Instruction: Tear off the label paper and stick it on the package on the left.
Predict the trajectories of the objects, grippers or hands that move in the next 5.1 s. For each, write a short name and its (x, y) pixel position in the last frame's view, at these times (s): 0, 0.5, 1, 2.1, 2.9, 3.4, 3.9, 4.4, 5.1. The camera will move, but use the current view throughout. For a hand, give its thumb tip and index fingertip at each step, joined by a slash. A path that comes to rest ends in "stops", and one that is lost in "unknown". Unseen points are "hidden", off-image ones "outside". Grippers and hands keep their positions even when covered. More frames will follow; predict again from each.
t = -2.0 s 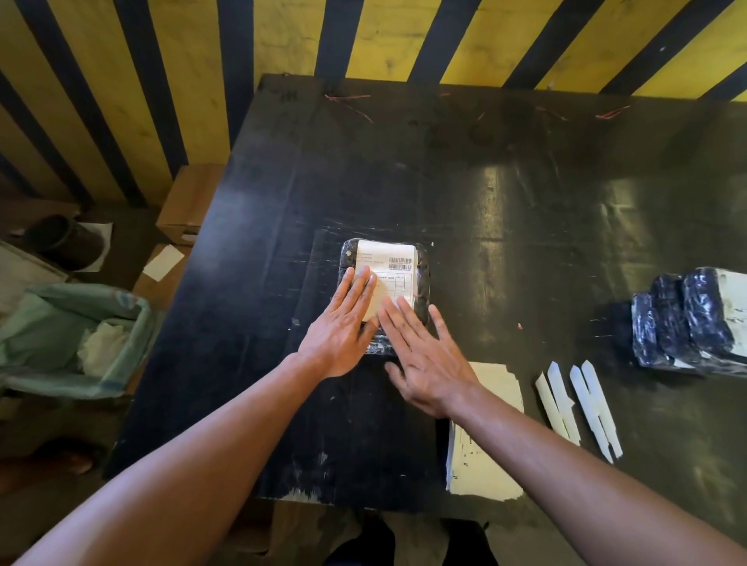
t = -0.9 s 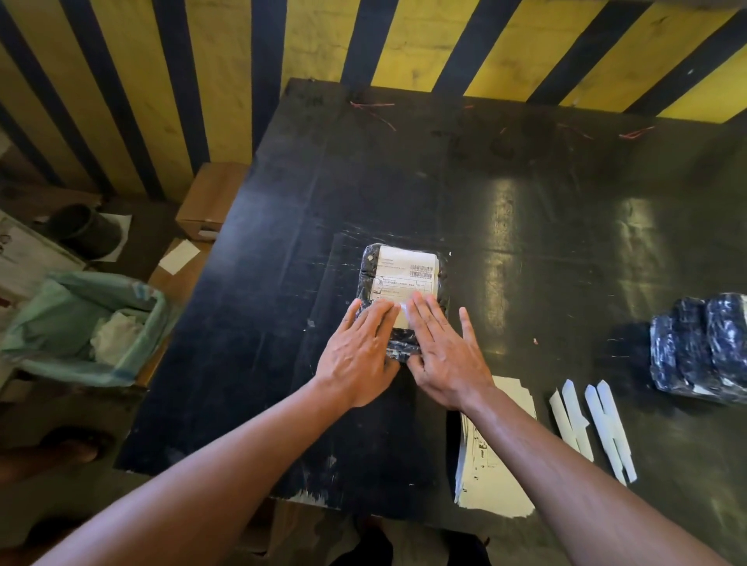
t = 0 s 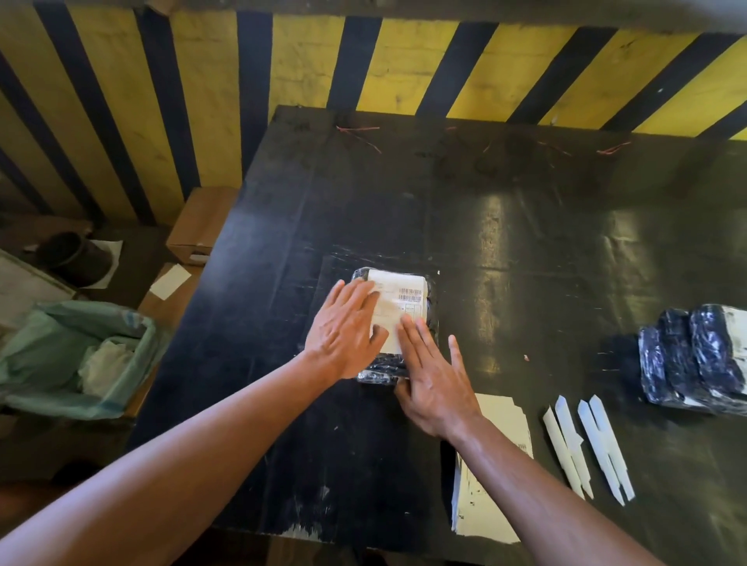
black plastic-wrapped package: (391, 313) (391, 313) (391, 313) (571, 330) (605, 348) stops
white shipping label with barcodes: (491, 464) (491, 464) (491, 464) (491, 464) (491, 464) (491, 464) (529, 468) (548, 445) (558, 440)
left hand: (382, 323)/(377, 296) (391, 279)/(381, 256) (365, 327)/(360, 310) (541, 354)/(527, 319) (557, 366)/(543, 337) (471, 483)/(447, 463) (470, 479)/(445, 458) (550, 426)/(540, 408) (567, 433)/(553, 408)
right hand: (400, 375)/(403, 319) (398, 370)/(401, 319) (411, 322)/(427, 326) (596, 351)/(599, 340) (627, 383)/(640, 357) (514, 470)/(533, 475) (546, 472)/(548, 471) (591, 466)/(583, 449) (654, 401)/(642, 409)

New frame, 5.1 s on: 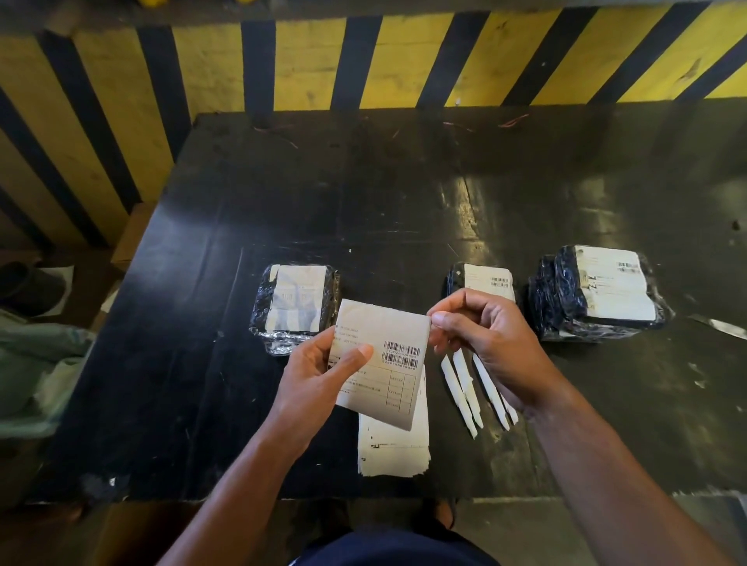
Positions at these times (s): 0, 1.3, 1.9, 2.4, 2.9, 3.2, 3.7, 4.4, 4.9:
white shipping label with barcodes: (381, 362) (421, 380) (368, 313) (307, 320) (370, 371) (382, 376) (373, 358) (344, 336) (308, 321)
white label backing paper: hidden (433, 376) (438, 326) (546, 322) (491, 378) (476, 382) stops
left hand: (364, 349)/(371, 335) (395, 333)/(399, 329) (320, 320)/(328, 318) (265, 313)/(271, 314) (334, 356)/(345, 360) (350, 363)/(359, 367) (343, 349)/(353, 350) (304, 336)/(312, 341) (281, 316)/(278, 320)
right hand: (436, 315)/(430, 322) (407, 326)/(405, 340) (477, 325)/(474, 324) (574, 323)/(575, 326) (499, 369)/(499, 376) (486, 390)/(486, 384) (380, 388)/(394, 387) (367, 337)/(370, 345) (327, 318)/(330, 327)

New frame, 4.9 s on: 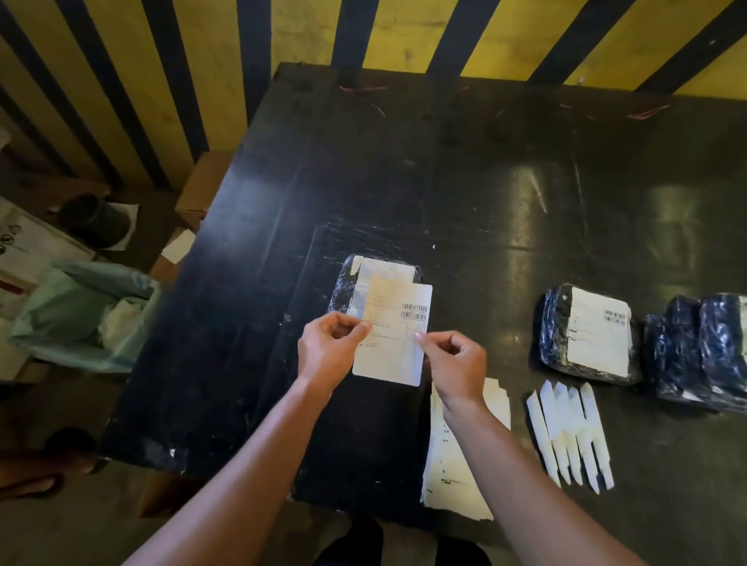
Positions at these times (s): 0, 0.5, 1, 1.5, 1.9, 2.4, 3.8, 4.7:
white shipping label with barcodes: (393, 331) (379, 299) stops
left hand: (366, 323)/(363, 327) (359, 285)/(350, 290) (358, 284)/(351, 289) (360, 285)/(347, 284) (367, 322)/(372, 290) (369, 335)/(367, 294) (368, 358)/(368, 295) (365, 386)/(368, 322)
right hand: (419, 334)/(421, 345) (400, 299)/(404, 309) (401, 299)/(403, 307) (401, 295)/(426, 306) (378, 318)/(380, 297) (384, 285)/(399, 255) (388, 360)/(397, 316) (378, 364)/(389, 310)

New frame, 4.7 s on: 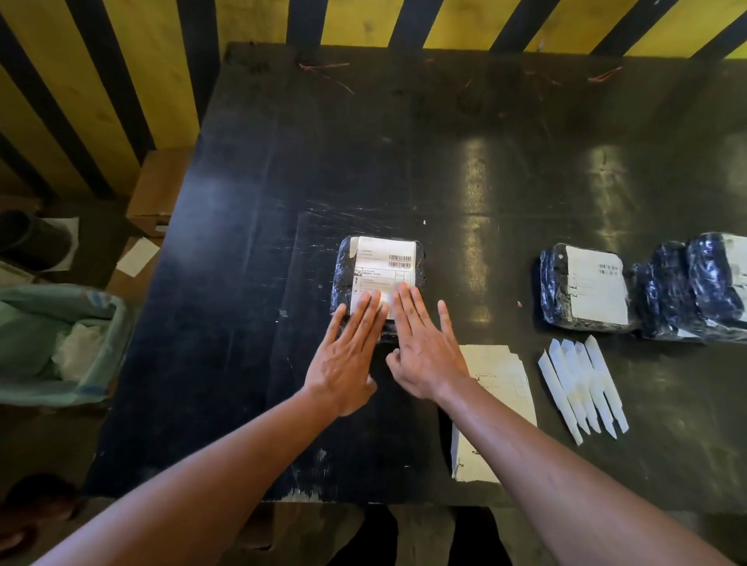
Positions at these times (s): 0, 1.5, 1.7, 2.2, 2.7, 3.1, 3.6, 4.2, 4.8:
left hand: (381, 371)/(378, 304) (369, 299)/(359, 259) (394, 291)/(390, 252) (368, 243)/(350, 221) (355, 290)/(345, 294) (356, 272)/(357, 289) (358, 293)/(365, 307) (357, 277)/(363, 300) (369, 280)/(365, 296)
right hand: (394, 346)/(398, 289) (395, 356)/(400, 287) (394, 361)/(403, 290) (394, 349)/(397, 288) (401, 290)/(412, 295) (403, 284)/(414, 292) (394, 306)/(405, 311) (391, 277)/(391, 293) (421, 255)/(387, 283)

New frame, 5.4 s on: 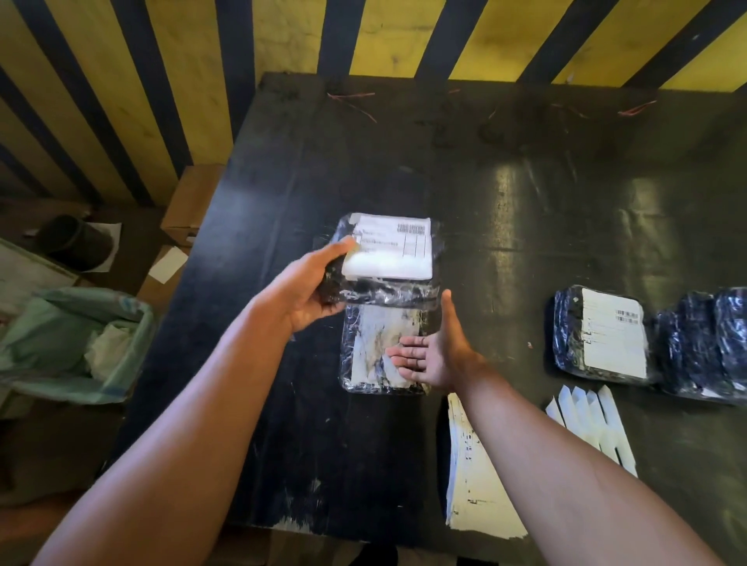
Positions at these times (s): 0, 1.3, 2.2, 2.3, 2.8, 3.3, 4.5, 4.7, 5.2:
black plastic-wrapped package: (386, 257) (633, 321) (633, 328) stops
white shipping label with barcodes: (391, 247) (641, 318) (646, 325) stops
white shipping label with printed table: (484, 466) (484, 466) (484, 466) (490, 455) (506, 454) (536, 448) (578, 464) (581, 468) (599, 464)
left hand: (355, 245)/(357, 260) (600, 331)/(579, 317) (469, 452)/(444, 439) (472, 464)/(445, 450) (469, 469)/(442, 448) (544, 434)/(530, 411) (582, 444)/(563, 410) (588, 446)/(564, 414) (595, 442)/(566, 409)
right hand: (439, 288)/(402, 346) (667, 326)/(680, 322) (523, 453)/(544, 448) (518, 452)/(536, 455) (531, 455)/(535, 457) (577, 474)/(578, 467) (703, 441)/(696, 459) (715, 450)/(708, 469) (716, 453)/(716, 478)

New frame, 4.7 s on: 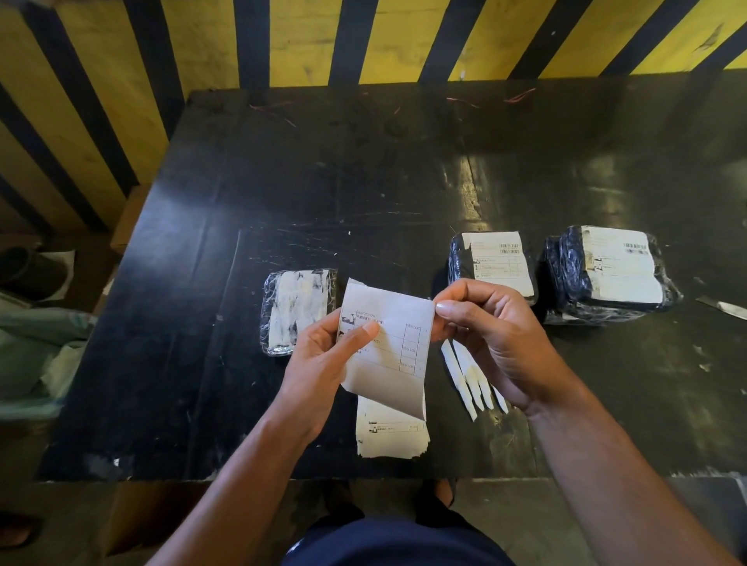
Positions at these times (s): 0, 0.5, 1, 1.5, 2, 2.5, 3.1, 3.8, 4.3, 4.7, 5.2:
white shipping label with printed table: (385, 347) (399, 342) (435, 346) (420, 342) (379, 297) (335, 306) (359, 335) (373, 342) (358, 352) (321, 337) (298, 307)
white label backing paper: hidden hidden (442, 354) (433, 351) (444, 309) (512, 320) (472, 353) (460, 352) stops
left hand: (375, 323)/(380, 314) (387, 323)/(380, 309) (409, 310)/(411, 306) (390, 307)/(396, 310) (331, 306)/(345, 310) (279, 302)/(291, 300) (317, 324)/(329, 328) (337, 330)/(347, 335) (294, 327)/(311, 329) (294, 338)/(298, 342) (276, 303)/(270, 299)
right hand: (438, 303)/(431, 315) (438, 305)/(433, 318) (413, 305)/(413, 315) (413, 307)/(415, 320) (473, 299)/(476, 300) (566, 313)/(563, 311) (492, 353)/(493, 357) (389, 371)/(407, 363) (380, 352)/(384, 360) (344, 331)/(346, 336) (317, 302)/(323, 300)

